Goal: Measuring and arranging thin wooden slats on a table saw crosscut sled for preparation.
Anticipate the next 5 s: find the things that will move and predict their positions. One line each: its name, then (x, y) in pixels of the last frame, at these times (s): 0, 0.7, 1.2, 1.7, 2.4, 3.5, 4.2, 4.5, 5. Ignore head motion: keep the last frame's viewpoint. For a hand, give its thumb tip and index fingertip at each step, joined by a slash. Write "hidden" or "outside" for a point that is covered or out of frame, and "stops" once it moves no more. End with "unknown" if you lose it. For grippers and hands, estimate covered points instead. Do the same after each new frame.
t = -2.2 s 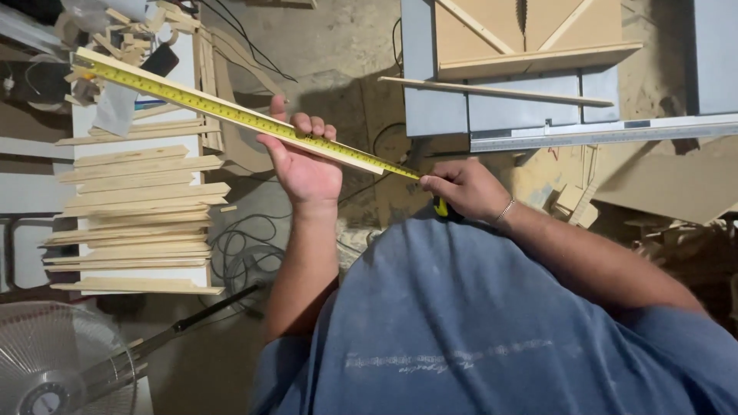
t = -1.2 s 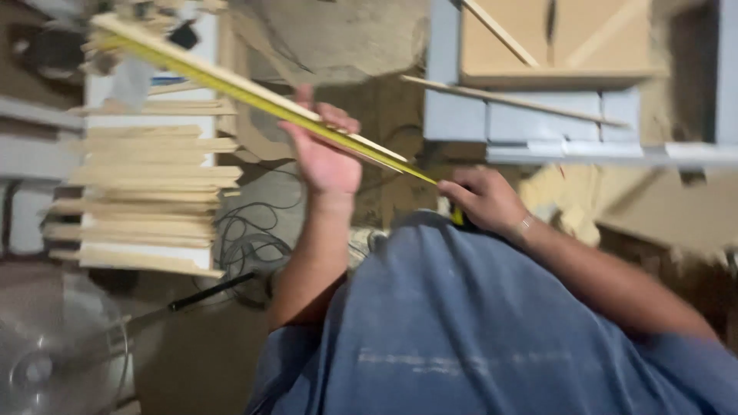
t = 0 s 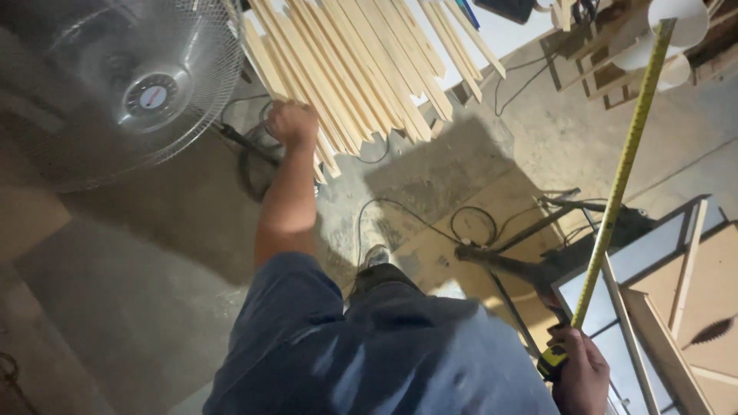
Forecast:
yellow and black tape measure: (552, 361) (547, 358) (550, 369) (544, 368) (555, 396) (587, 396) (563, 383) (568, 386) (569, 388)
thin wooden slat: hidden (363, 62) (382, 67) (470, 140) (592, 227) (522, 159) (558, 189) (572, 200) (577, 201)
left hand: (301, 105)/(292, 109) (377, 116)/(381, 114) (395, 123)/(406, 123) (443, 61)/(460, 65) (605, 153)/(615, 145) (549, 89)/(574, 110) (566, 102)/(564, 103) (578, 107)/(575, 110) (589, 117)/(597, 109)
right hand: (570, 333)/(550, 333) (568, 331)/(549, 335) (571, 343)/(550, 348) (556, 340)/(537, 349) (561, 366)/(547, 380) (603, 370)/(596, 375) (577, 358)/(567, 366) (579, 358)/(571, 361) (583, 361)/(567, 363)

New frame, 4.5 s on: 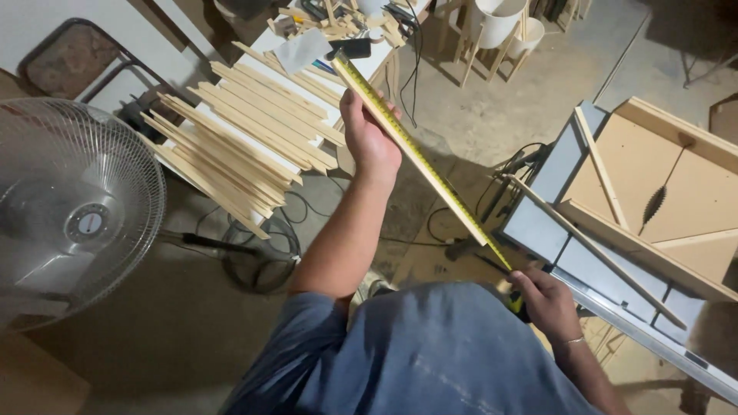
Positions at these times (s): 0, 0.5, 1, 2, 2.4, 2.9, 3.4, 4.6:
thin wooden slat: (409, 152) (410, 151) (409, 145) (393, 155) (404, 161) (404, 159) (404, 158) (390, 151)
left hand: (349, 90)/(358, 94) (359, 93)/(367, 86) (358, 92)/(370, 99) (348, 99)/(362, 91) (356, 104)/(360, 92) (354, 102)/(362, 93) (353, 101)/(360, 92) (348, 96)/(369, 103)
right hand: (512, 274)/(512, 281) (514, 274)/(507, 284) (512, 277)/(525, 300) (512, 277)/(521, 300) (512, 277)/(507, 289) (512, 277)/(506, 287) (513, 278)/(508, 286) (511, 277)/(518, 297)

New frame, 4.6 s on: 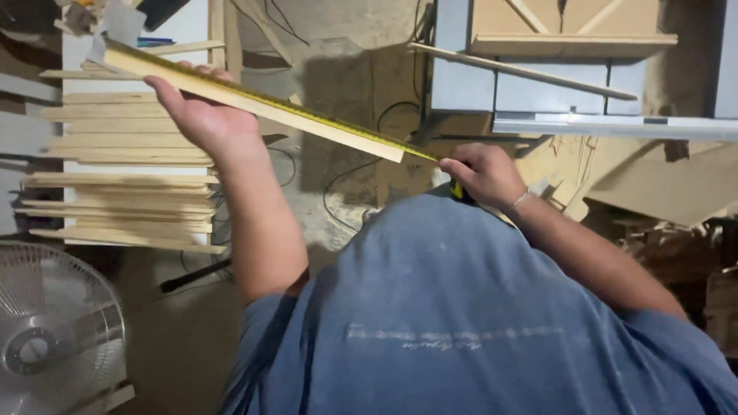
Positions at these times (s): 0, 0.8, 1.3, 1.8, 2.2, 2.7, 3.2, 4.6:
yellow and black tape measure: (459, 189) (466, 188) (490, 175) (530, 163) (545, 160) (545, 161) (541, 160) (486, 166)
thin wooden slat: (254, 106) (261, 112) (282, 109) (322, 107) (343, 99) (349, 90) (338, 94) (315, 170)
left hand: (146, 79)/(181, 70) (153, 83)/(187, 74) (174, 82)/(206, 69) (219, 84)/(248, 71) (245, 70)/(272, 59) (251, 48)/(278, 39) (240, 61)/(268, 47) (314, 169)/(327, 179)
right hand: (443, 162)/(459, 176) (448, 160)/(466, 174) (472, 149)/(480, 156) (512, 137)/(516, 144) (529, 134)/(529, 141) (530, 134)/(533, 141) (525, 134)/(531, 141) (466, 135)/(470, 153)

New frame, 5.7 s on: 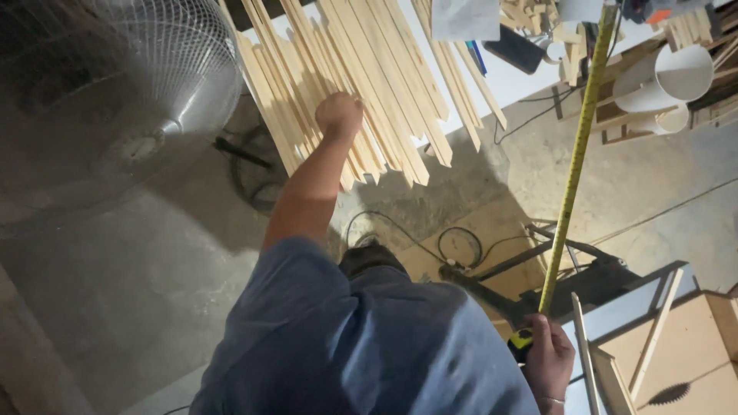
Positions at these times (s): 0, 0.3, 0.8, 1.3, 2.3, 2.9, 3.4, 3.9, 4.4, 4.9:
yellow and black tape measure: (521, 342) (517, 337) (517, 341) (519, 353) (528, 373) (541, 406) outside outside outside hidden
long mitered wooden slat: hidden hidden (297, 93) (316, 85) (377, 112) (592, 233) (689, 328) (718, 337) (706, 360) (681, 343)
left hand: (359, 98)/(354, 111) (338, 109)/(334, 113) (336, 116)/(335, 116) (337, 111)/(332, 103) (381, 123)/(371, 122) (596, 208)/(596, 230) (669, 297)/(676, 326) (694, 324)/(694, 337) (667, 363)/(660, 372) (665, 322)/(661, 346)
right hand: (537, 321)/(519, 326) (534, 313)/(518, 320) (534, 316)/(518, 321) (538, 330)/(519, 336) (550, 350)/(531, 353) (564, 384)/(545, 382) (583, 403)/(566, 407) outside (591, 408)/(568, 403) unknown

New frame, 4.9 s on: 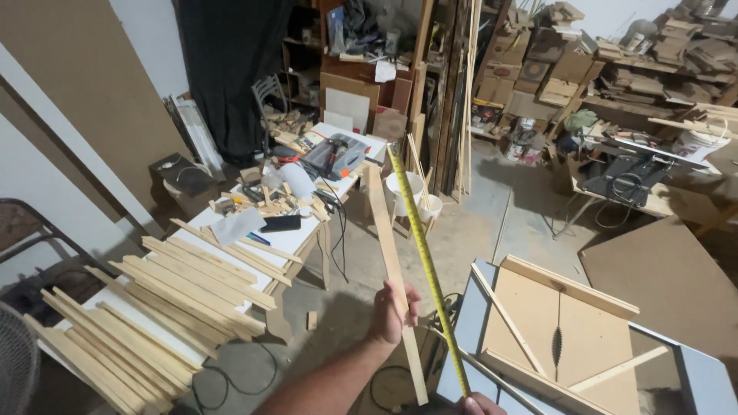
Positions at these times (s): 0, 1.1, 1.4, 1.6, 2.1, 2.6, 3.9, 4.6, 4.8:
long mitered wooden slat: (397, 284) (375, 263) (356, 259) (361, 273) (355, 274) (354, 275) (350, 276) (357, 304) (359, 316)
left hand: (386, 281)/(419, 300) (370, 261)/(389, 274) (343, 249)/(370, 267) (335, 250)/(360, 268) (325, 251)/(357, 267) (324, 252)/(355, 267) (337, 263)/(358, 280) (362, 298)/(364, 308) (365, 307)/(365, 315)

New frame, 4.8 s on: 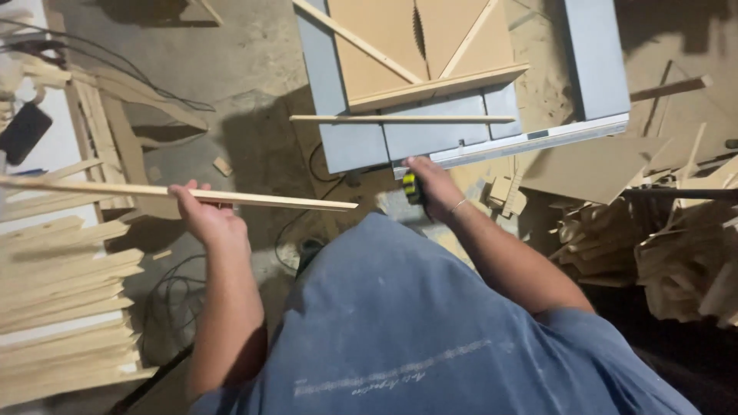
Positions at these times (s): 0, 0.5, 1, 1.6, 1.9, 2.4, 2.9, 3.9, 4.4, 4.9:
yellow and black tape measure: (413, 187) (456, 56) (459, 62) stops
long mitered wooden slat: (179, 194) (274, 167) (344, 149) (409, 140) (417, 125) (424, 123) (434, 127) (424, 135) (432, 132) (551, 46)
long thin wooden slat: (401, 119) (401, 119) (401, 119) (401, 119) (401, 119) (423, 119) (433, 123) (420, 130) stops
left hand: (173, 183)/(190, 183) (260, 159)/(266, 164) (332, 133)/(336, 146) (359, 147)/(358, 151) (336, 140)/(311, 119) (330, 138)/(315, 124) (332, 148)/(318, 140) (314, 158)/(314, 153) (316, 156)/(316, 158) (418, 142)/(414, 142)
right hand: (406, 159)/(404, 165) (448, 47)/(467, 26) (424, 115)/(425, 105) (471, 136)/(472, 128) (512, 129)/(516, 106) (526, 116)/(525, 105) (530, 116)/(548, 96) (542, 104)/(547, 107) (556, 94)/(558, 95) (571, 9)/outside

